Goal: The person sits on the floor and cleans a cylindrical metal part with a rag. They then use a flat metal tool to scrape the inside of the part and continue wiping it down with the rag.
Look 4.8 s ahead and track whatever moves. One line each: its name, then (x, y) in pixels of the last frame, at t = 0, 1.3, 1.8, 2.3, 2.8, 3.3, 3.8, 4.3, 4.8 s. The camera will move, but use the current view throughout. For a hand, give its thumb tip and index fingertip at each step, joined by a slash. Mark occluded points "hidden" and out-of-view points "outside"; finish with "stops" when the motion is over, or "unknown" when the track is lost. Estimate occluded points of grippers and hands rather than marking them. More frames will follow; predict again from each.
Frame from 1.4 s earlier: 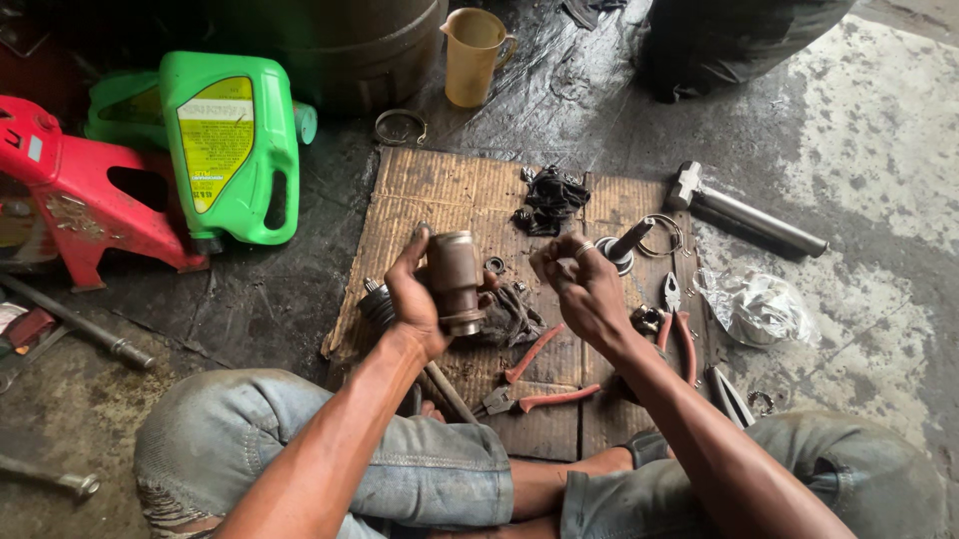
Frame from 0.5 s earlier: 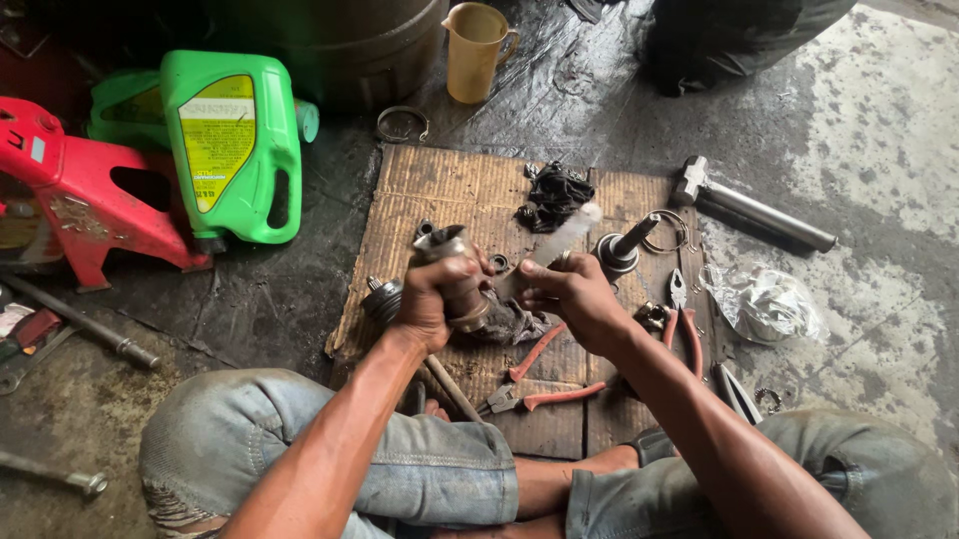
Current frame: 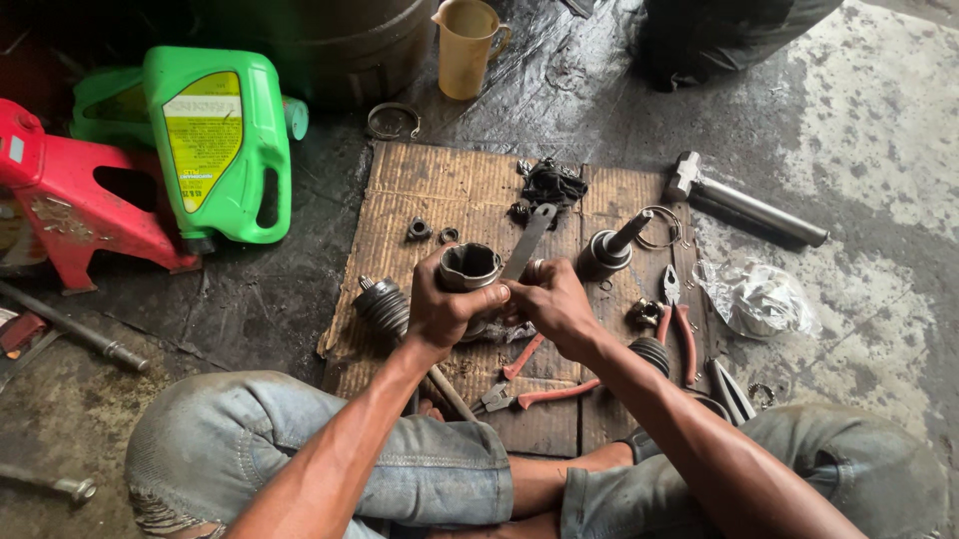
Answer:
cylindrical metal joint housing: (470, 279) (477, 283) (474, 271) (486, 282) (469, 271) (463, 264) (466, 263) (491, 286) (482, 280)
flat metal scraper blade: (526, 249) (533, 254) (525, 248) (536, 249) (537, 252) (526, 246) (528, 247) (544, 259) (542, 260)
left hand: (499, 290)/(489, 270) (504, 281)/(492, 253) (499, 275)/(477, 253) (510, 291)/(498, 258) (506, 273)/(468, 251) (510, 268)/(459, 241) (514, 263)/(456, 240) (504, 279)/(496, 256) (505, 273)/(484, 244)
right hand: (503, 278)/(502, 293) (513, 279)/(511, 291) (511, 278)/(508, 286) (517, 279)/(516, 289) (515, 277)/(510, 289) (508, 278)/(505, 286) (510, 281)/(504, 290) (524, 283)/(522, 293) (515, 283)/(511, 294)

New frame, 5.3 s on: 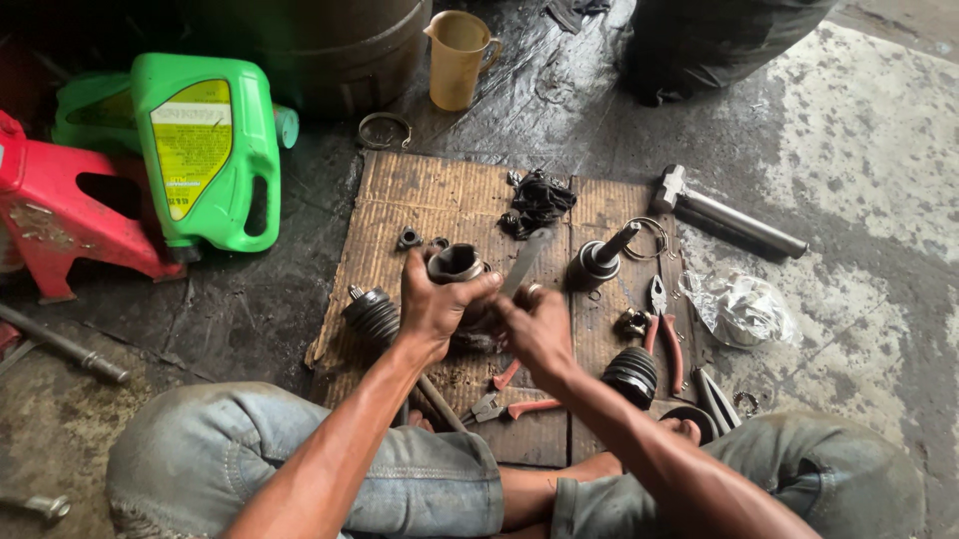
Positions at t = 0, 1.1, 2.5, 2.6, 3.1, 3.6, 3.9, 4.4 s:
left hand: (494, 278)/(456, 254) (498, 285)/(475, 264) (488, 286)/(461, 260) (486, 288)/(462, 262) (481, 288)/(460, 265) (478, 306)/(478, 272) (469, 308)/(476, 269) (470, 312)/(481, 272)

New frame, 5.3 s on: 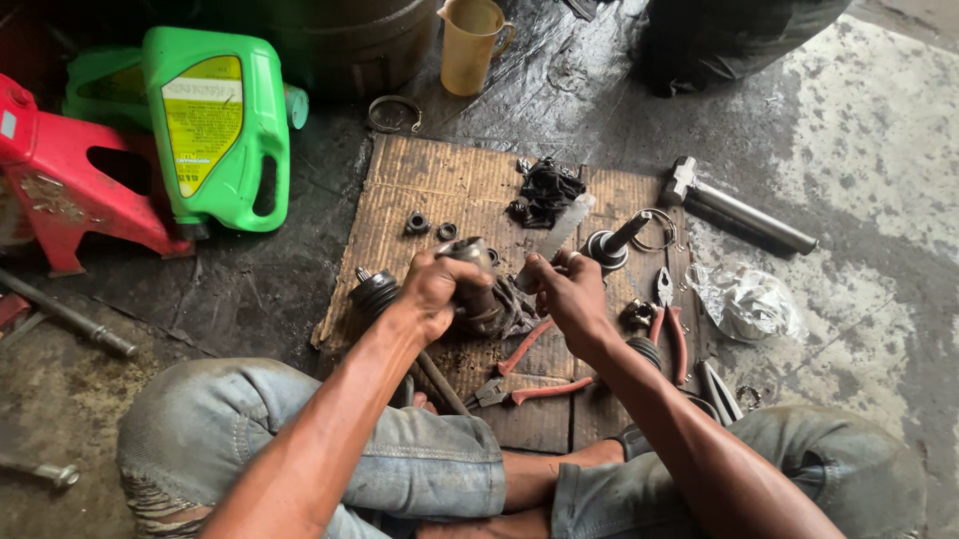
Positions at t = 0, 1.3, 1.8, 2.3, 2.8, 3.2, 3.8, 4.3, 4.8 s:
cylindrical metal joint housing: (472, 280) (474, 271) (406, 256) (413, 261) (453, 269) (473, 277) (483, 284) (481, 268) (474, 273)
flat metal scraper blade: (554, 240) (547, 222) (586, 297) stops
dirty gray rag: (502, 314) (502, 314) (448, 318) (474, 344) (495, 332) (516, 323) (514, 355) (519, 344) (507, 345)
left hand: (486, 275)/(480, 254) (491, 264)/(480, 236) (401, 233)/(393, 229) (403, 238)/(397, 229) (473, 270)/(458, 260) (478, 306)/(496, 267) (479, 297)/(501, 257) (501, 271)/(495, 258) (505, 289)/(497, 273)
right hand: (531, 256)/(527, 269) (534, 267)/(538, 271) (459, 330)/(484, 313) (496, 297)/(487, 278) (494, 296)/(496, 272) (506, 285)/(503, 280) (504, 294)/(490, 302) (510, 281)/(518, 272) (504, 297)/(498, 298)

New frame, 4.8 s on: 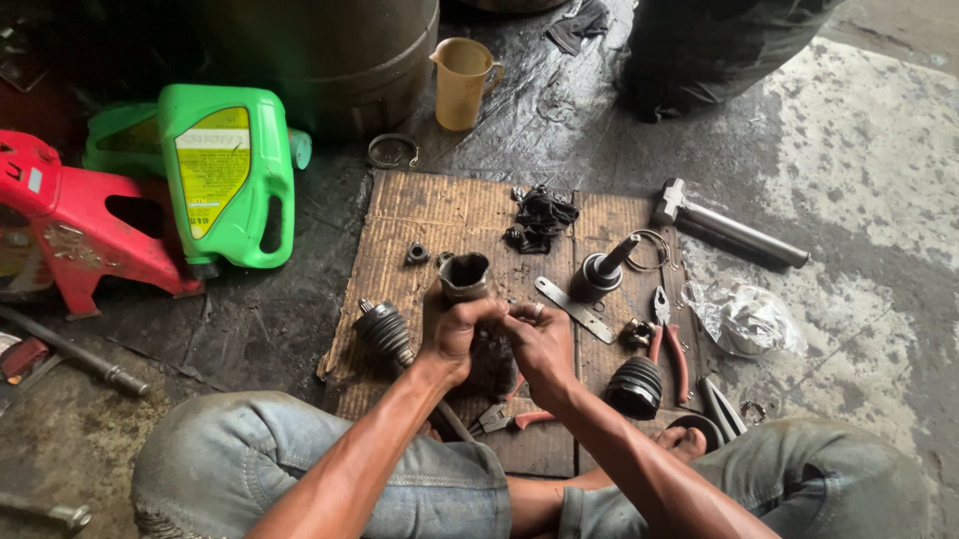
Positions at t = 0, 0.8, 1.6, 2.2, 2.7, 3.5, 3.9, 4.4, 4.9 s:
cylindrical metal joint housing: (469, 293) (487, 316) (461, 293) (477, 314) (476, 303) (464, 287) (477, 309) (467, 318) (481, 317)
dirty gray rag: (493, 361) (498, 376) (490, 363) (500, 369) (485, 372) (495, 352) (497, 369) (510, 311) (540, 323)
left hand: (499, 307)/(491, 292) (468, 338)/(519, 293) (483, 305)/(486, 288) (471, 347)/(499, 313) (484, 314)/(505, 292) (501, 293)/(497, 297) (487, 308)/(501, 301) (465, 269)/(495, 296) (496, 361)/(493, 315)
right hand: (500, 315)/(495, 316) (493, 323)/(487, 326) (498, 318)/(493, 318) (508, 320)/(497, 322) (510, 307)/(500, 308) (504, 310)/(504, 312) (509, 316)/(508, 311) (522, 304)/(521, 272) (576, 263)/(571, 258)

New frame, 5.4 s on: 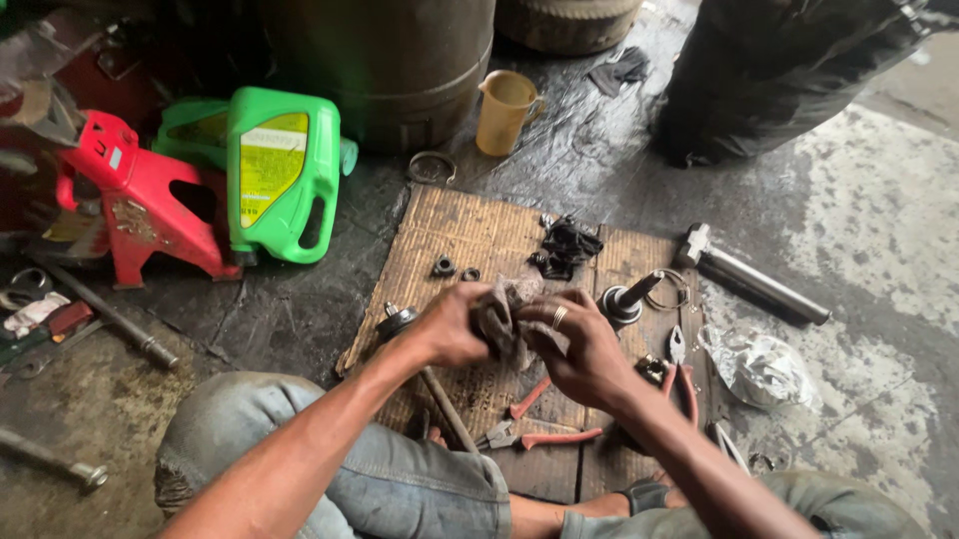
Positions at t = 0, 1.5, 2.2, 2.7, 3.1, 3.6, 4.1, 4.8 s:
dirty gray rag: (508, 316) (579, 332) (492, 369) (506, 353) (563, 294) (509, 327) (499, 340) (521, 336)
left hand: (499, 349)/(503, 313) (480, 331)/(490, 286) (491, 352)/(499, 317) (493, 340)/(498, 300) (493, 318)/(492, 294) (502, 348)/(510, 320) (496, 353)/(510, 328) (498, 316)/(497, 288)
right hand: (525, 340)/(513, 313) (603, 324)/(587, 275) (514, 373)/(508, 349) (522, 358)/(520, 348) (572, 313)/(570, 289) (545, 380)/(533, 360) (527, 355)/(531, 350) (533, 368)/(524, 336)

